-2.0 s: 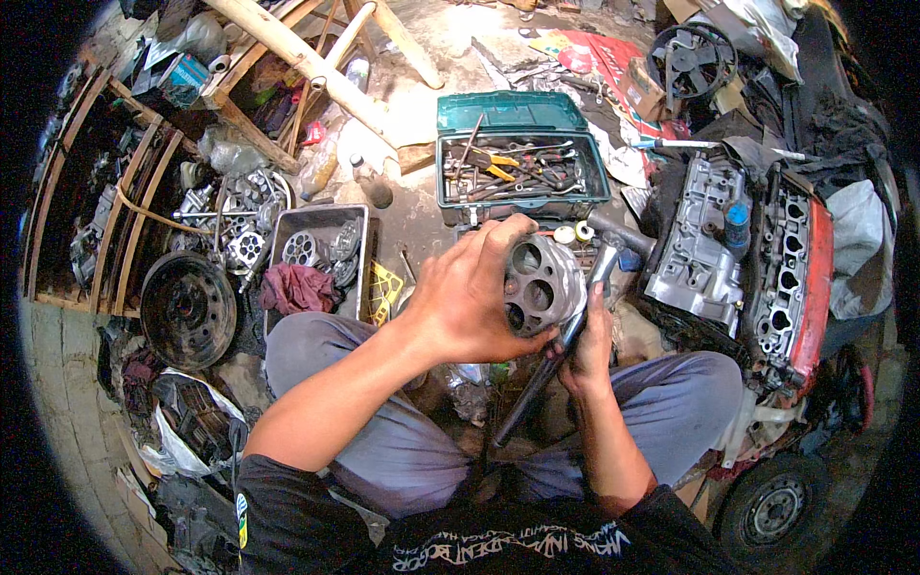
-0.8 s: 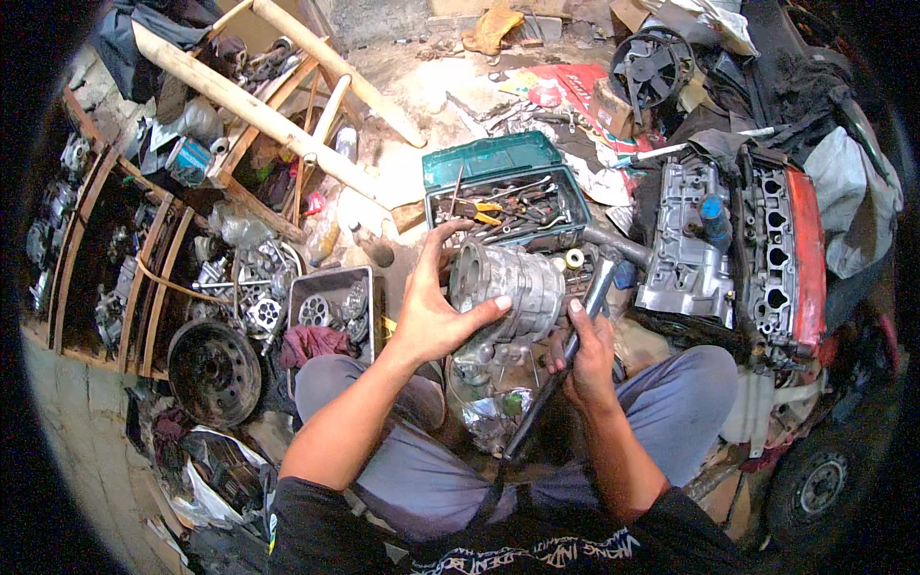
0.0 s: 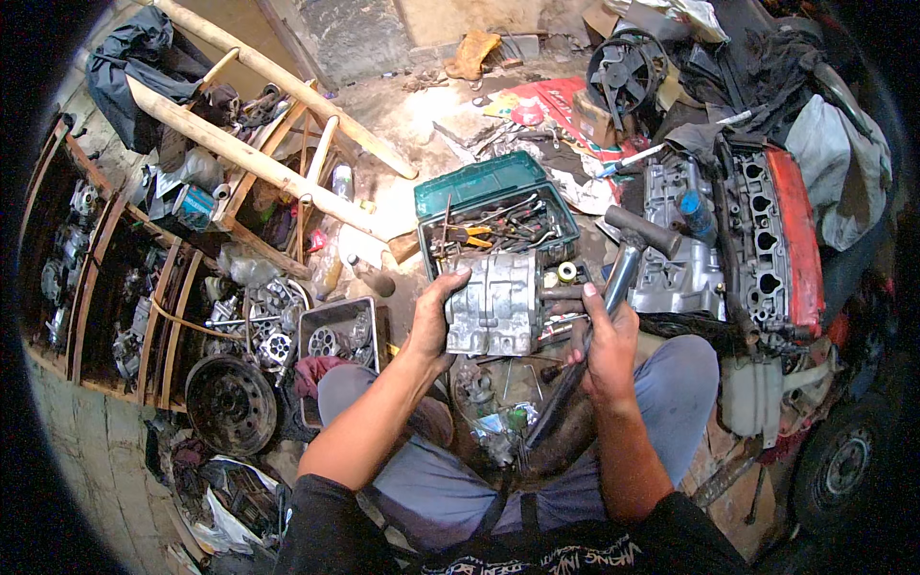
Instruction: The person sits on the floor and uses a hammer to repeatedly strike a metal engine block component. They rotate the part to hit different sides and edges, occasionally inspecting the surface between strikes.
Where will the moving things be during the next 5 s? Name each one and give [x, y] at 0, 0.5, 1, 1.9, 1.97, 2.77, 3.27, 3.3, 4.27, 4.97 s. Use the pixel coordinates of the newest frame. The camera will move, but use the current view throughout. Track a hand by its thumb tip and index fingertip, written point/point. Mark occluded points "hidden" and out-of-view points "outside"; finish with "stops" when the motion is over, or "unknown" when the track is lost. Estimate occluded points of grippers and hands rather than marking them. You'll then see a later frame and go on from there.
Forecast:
silver cylindrical engine block component: [493, 302] [507, 305] [500, 295] [496, 296] [496, 295] [427, 260] stops
metal hammer with dark handle: [599, 316] [617, 322] [615, 321] [600, 319] [601, 319] [551, 334] [540, 343] [543, 345] [544, 338] [560, 327]
left hand: [461, 271]/[486, 268] [467, 263]/[505, 262] [462, 257]/[481, 238] [473, 300]/[452, 239] [472, 302]/[450, 240] [441, 264]/[403, 218] [458, 272]/[422, 227] [458, 272]/[422, 227] [450, 264]/[408, 225] [451, 264]/[411, 225]
right hand: [588, 287]/[574, 294] [593, 302]/[583, 309] [591, 301]/[577, 302] [577, 302]/[565, 301] [576, 302]/[563, 301] [546, 358]/[546, 335] [528, 363]/[534, 336] [528, 364]/[534, 337] [530, 353]/[535, 331] [535, 350]/[540, 335]

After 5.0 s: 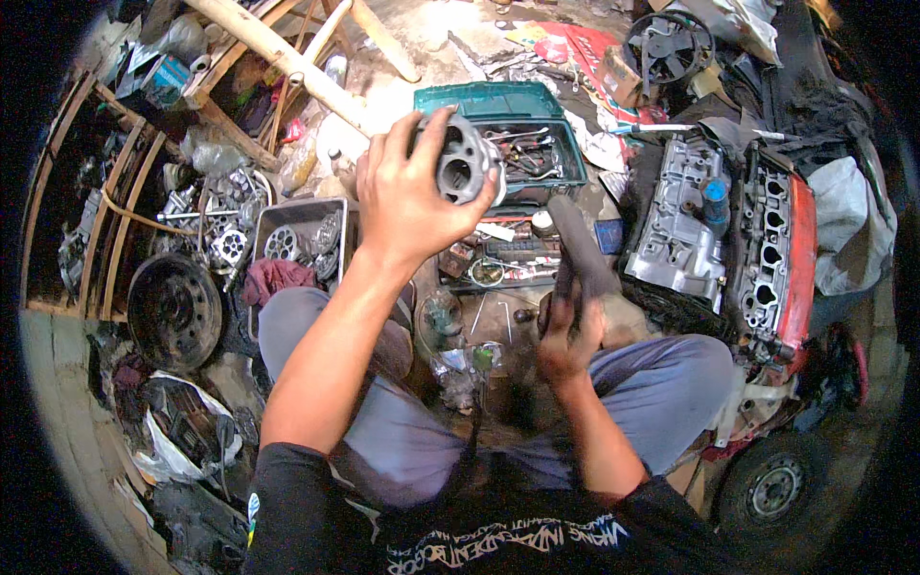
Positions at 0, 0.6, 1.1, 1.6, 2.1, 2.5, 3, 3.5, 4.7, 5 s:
silver cylindrical engine block component: [460, 162] [464, 169] [440, 162] [437, 157] [474, 142] [531, 157] [528, 163] [517, 169] [482, 178] [485, 172]
metal hammer with dark handle: [578, 273] [555, 297] [559, 271] [586, 283] [597, 285] [610, 293] [606, 290] [598, 289] [581, 282] [552, 274]
left hand: [482, 171]/[443, 114] [484, 179]/[447, 116] [440, 151]/[401, 113] [376, 121]/[413, 110] [389, 101]/[459, 77] [460, 102]/[516, 71] [473, 109]/[512, 79] [523, 175]/[500, 101] [469, 162]/[438, 101] [466, 153]/[442, 99]
right hand: [547, 293]/[553, 278] [537, 298]/[545, 280] [547, 279]/[552, 263] [607, 267]/[580, 272] [623, 270]/[594, 279] [635, 277]/[605, 274] [630, 275]/[600, 279] [624, 271]/[593, 279] [582, 279]/[563, 284] [540, 293]/[543, 282]

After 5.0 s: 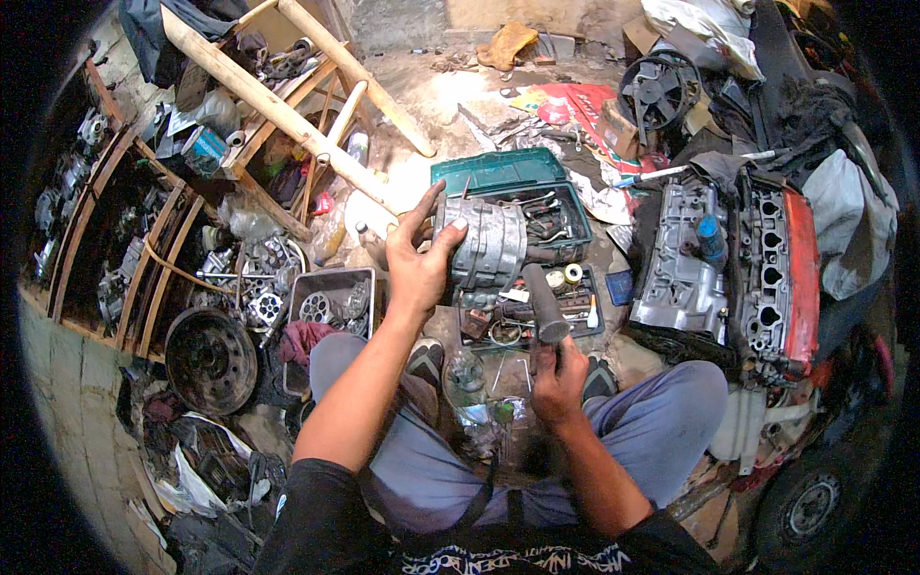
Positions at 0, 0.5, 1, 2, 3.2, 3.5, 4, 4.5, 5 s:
silver cylindrical engine block component: [482, 244] [480, 241] [476, 236] [463, 239] [446, 351] [452, 380] [434, 371] [432, 379] [432, 383]
metal hammer with dark handle: [549, 328] [548, 320] [559, 336] [554, 304] [563, 365] [543, 394] [555, 397] [554, 408] [561, 434]
left hand: [464, 230]/[442, 185] [479, 236]/[449, 188] [480, 234]/[452, 187] [459, 229]/[423, 186] [404, 330]/[427, 317] [412, 364]/[434, 348] [395, 366]/[412, 351] [396, 369]/[411, 359] [396, 376]/[400, 368]
right hand: [538, 344]/[542, 336] [540, 339]/[548, 331] [546, 342]/[549, 334] [543, 316]/[554, 313] [553, 373]/[564, 378] [537, 398]/[547, 393] [552, 399]/[563, 392] [540, 381]/[549, 374] [534, 350]/[542, 335]

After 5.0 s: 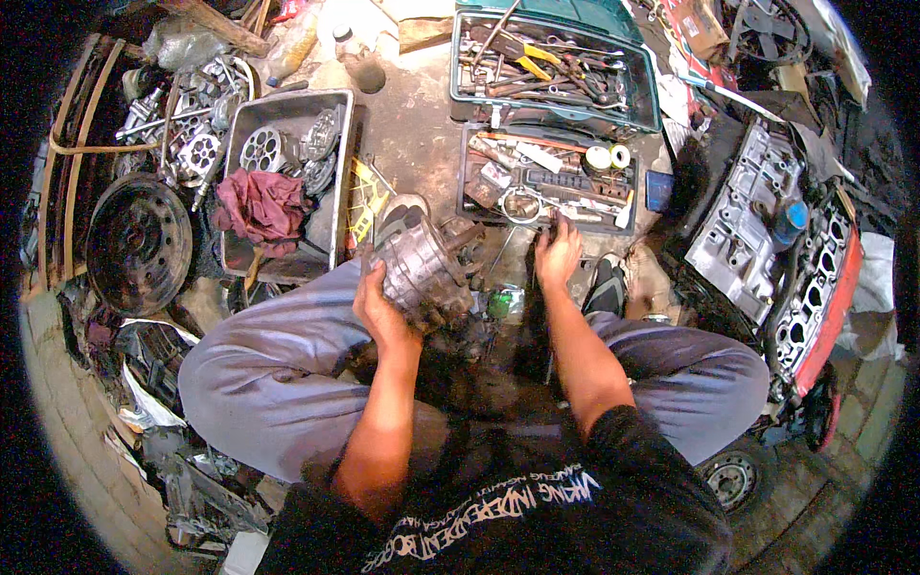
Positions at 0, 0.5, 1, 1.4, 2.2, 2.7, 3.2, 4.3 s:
silver cylindrical engine block component: [425, 273] [428, 275] [450, 292] [460, 280] [526, 312] [565, 313] [556, 316] [550, 310]
left hand: [375, 264]/[379, 243] [382, 265]/[382, 245] [416, 271]/[403, 257] [419, 260]/[423, 256] [519, 302]/[501, 252] [558, 335]/[522, 252] [549, 310]/[522, 245] [545, 287]/[522, 266]
right hand: [546, 230]/[560, 215] [555, 224]/[563, 212] [533, 241]/[540, 235] [514, 220]/[501, 224] [551, 338]/[583, 262] [602, 363]/[612, 264] [608, 324]/[603, 270] [581, 291]/[564, 287]

